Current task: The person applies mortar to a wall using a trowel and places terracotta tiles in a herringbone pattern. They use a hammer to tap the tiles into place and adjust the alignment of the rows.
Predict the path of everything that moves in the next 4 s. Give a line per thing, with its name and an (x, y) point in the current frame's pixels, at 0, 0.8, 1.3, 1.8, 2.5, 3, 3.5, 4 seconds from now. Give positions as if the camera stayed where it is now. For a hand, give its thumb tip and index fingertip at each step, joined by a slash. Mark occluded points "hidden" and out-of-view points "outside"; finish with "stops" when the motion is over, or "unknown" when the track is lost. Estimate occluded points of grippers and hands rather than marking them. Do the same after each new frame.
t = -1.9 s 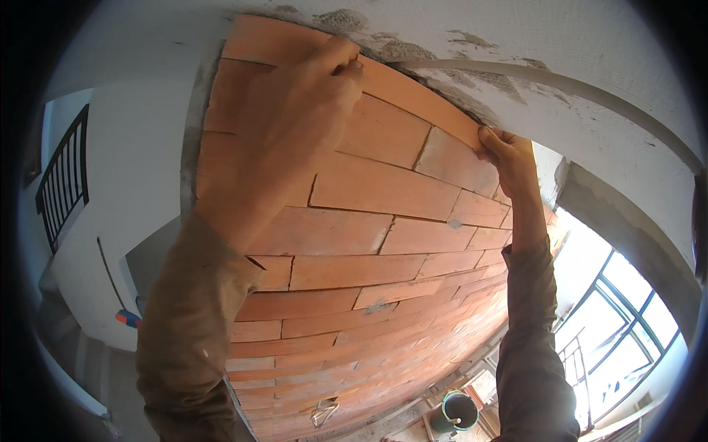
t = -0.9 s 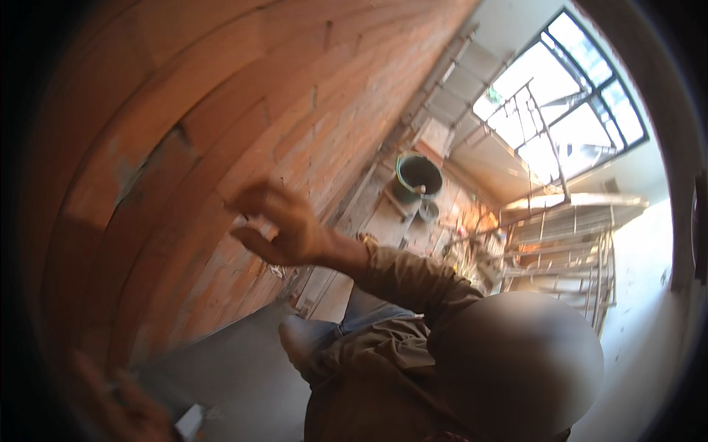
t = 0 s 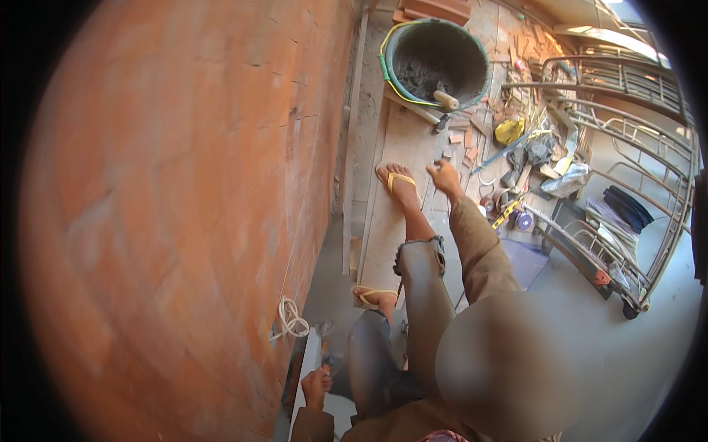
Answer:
hammer with pale handle: (420, 112) (407, 139) (403, 160) hidden hidden hidden hidden hidden
left hand: (322, 370)/(326, 373) (352, 350)/(354, 349) (314, 413)/(308, 406) unknown
right hand: (427, 166)/(436, 162) (446, 147)/(446, 154) (436, 184)/(418, 186) unknown

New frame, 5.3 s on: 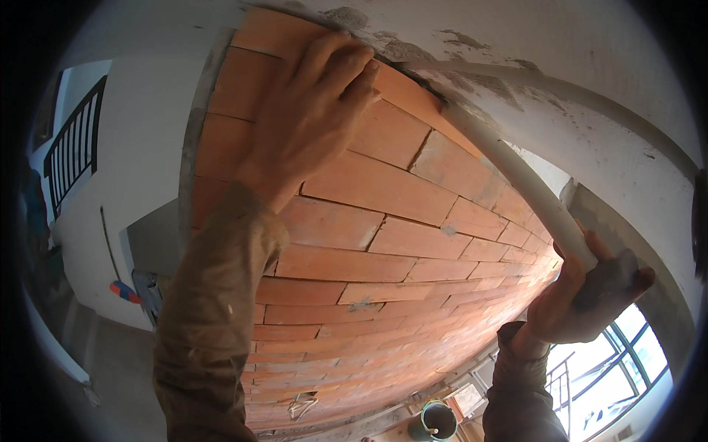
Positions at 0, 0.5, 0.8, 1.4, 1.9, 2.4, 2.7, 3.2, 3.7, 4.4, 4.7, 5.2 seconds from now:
hammer with pale handle: (542, 199) (534, 198) (532, 194) (531, 192) (536, 209) (533, 227) (529, 225) (523, 221) (526, 217) (524, 257) (521, 265) (521, 244)
left hand: (373, 98)/(369, 69) (359, 96)/(368, 70) (353, 95)/(368, 68) (352, 103)/(351, 88) (349, 105)/(352, 88) (346, 105)/(356, 82) (347, 106)/(355, 82) (345, 105)/(350, 83) (351, 104)/(358, 84) (257, 279)/(258, 274) (234, 349)/(239, 341) (287, 315)/(283, 298)
right hand: (584, 253)/(614, 234) (585, 255)/(604, 239) (586, 256)/(597, 240) (575, 254)/(587, 235) (572, 275)/(594, 262) (539, 263)/(563, 258) (535, 259)/(560, 252) (535, 260)/(558, 253) (541, 256)/(555, 252) (527, 295)/(537, 278) (524, 303)/(535, 284) (512, 273)/(535, 266)

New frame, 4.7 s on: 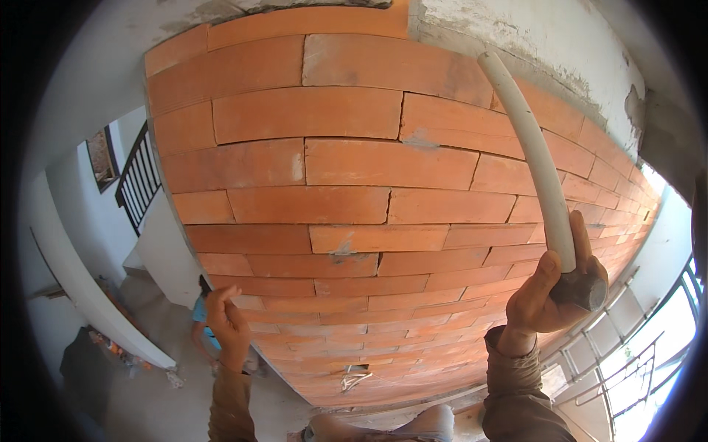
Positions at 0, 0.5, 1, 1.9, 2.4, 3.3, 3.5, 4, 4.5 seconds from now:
long notched terracotta tile: (310, 20) (310, 20) (310, 20) (333, 35) (330, 33) (309, 24) stops
hammer with pale handle: (544, 177) (512, 127) (490, 114) (528, 138) (541, 144) (556, 155) (556, 158) (557, 163) (548, 159)
left hand: (230, 300)/(234, 292) (245, 259)/(238, 242) (243, 71)/(227, 34) (320, 42)/(289, 30) (346, 39)/(299, 25) (388, 35)/(355, 26) (393, 32)/(363, 26) (381, 15)/(368, 25) (383, 14)/(378, 22)
right hand: (558, 244)/(581, 211) (509, 183)/(560, 169) (493, 175)/(540, 164) (559, 208)/(562, 190) (570, 212)/(583, 197) (592, 220)/(593, 216) (590, 223)/(601, 216) (586, 223)/(595, 216) (574, 223)/(596, 207)

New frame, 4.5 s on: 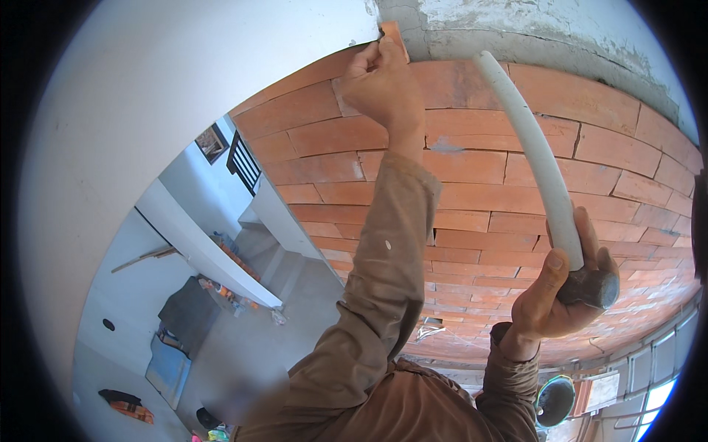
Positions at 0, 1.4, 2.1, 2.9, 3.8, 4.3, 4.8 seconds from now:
long notched terracotta tile: (331, 66) (346, 61) (346, 61) (346, 61) hidden hidden hidden
hammer with pale handle: (550, 175) (541, 164) (534, 167) (536, 184) (509, 405) (512, 410) (550, 385)
left hand: (384, 40)/(387, 43) (276, 89)/(269, 78) (281, 95)/(273, 77) (322, 94)/(313, 73) (385, 364)/(372, 365) (383, 371)/(373, 373) (379, 397)/(371, 381)
right hand: (562, 249)/(604, 236) (557, 241)/(593, 229) (546, 242)/(591, 229) (543, 257)/(587, 238) (494, 421)/(490, 423) (501, 413)/(499, 414) (534, 405)/(537, 409)

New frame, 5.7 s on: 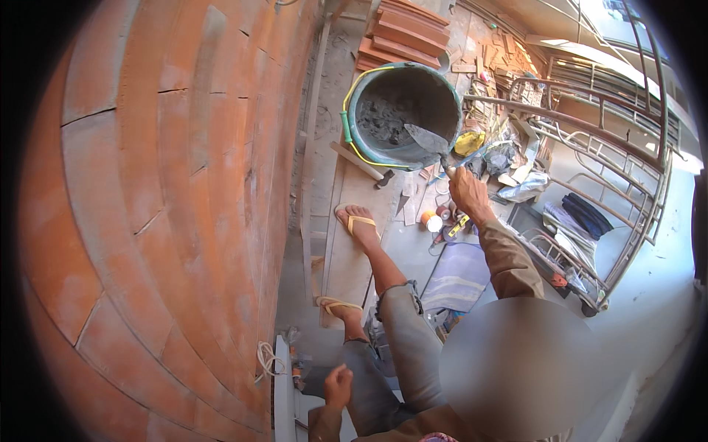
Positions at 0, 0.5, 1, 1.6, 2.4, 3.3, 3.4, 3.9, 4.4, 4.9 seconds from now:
wooden-handled trowel: (438, 151) (447, 145) (477, 199) (459, 185) (460, 147) (411, 132) (407, 133) (398, 143) (419, 150) (459, 184)
left hand: (350, 373)/(345, 367) (362, 145)/(358, 153) (361, 145)/(360, 155) (361, 146)/(356, 152) (331, 295)/(332, 297) (437, 307)/(429, 293) (438, 306)/(430, 293) (440, 305)/(432, 292) (437, 305)/(430, 293) (434, 307)/(428, 295)
right hand: (453, 178)/(460, 179) (455, 173)/(463, 165) (490, 221)/(493, 215) (468, 208)/(475, 209) (491, 142)/(489, 143) (418, 129)/(421, 129) (415, 129)/(418, 129) (416, 134)/(418, 137) (448, 147)/(439, 136) (482, 207)/(475, 187)

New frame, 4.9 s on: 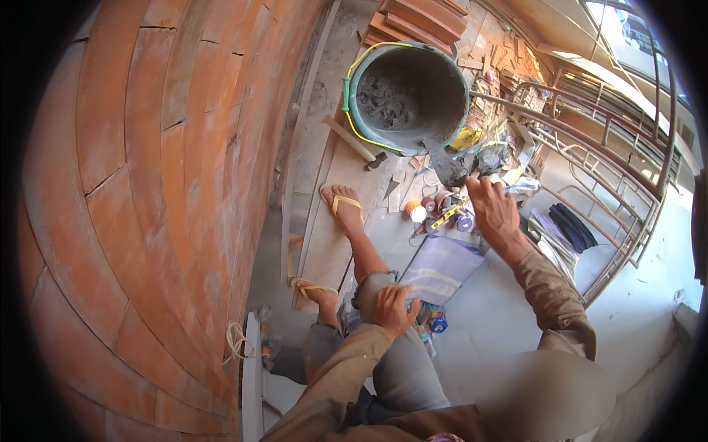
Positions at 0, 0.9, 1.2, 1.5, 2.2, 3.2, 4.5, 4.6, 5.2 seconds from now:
wooden-handled trowel: (457, 175) (439, 151) (421, 175) (295, 419) hidden hidden hidden hidden hidden
left hand: (416, 301)/(411, 288) (412, 299)/(407, 285) (375, 315)/(367, 304) (303, 371)/(293, 360) (289, 384)/(286, 378) (300, 378)/(302, 374) unknown
right hand: (479, 202)/(474, 180) (472, 157)/(478, 165) (449, 222)/(443, 205) (364, 433)/(341, 407) unknown

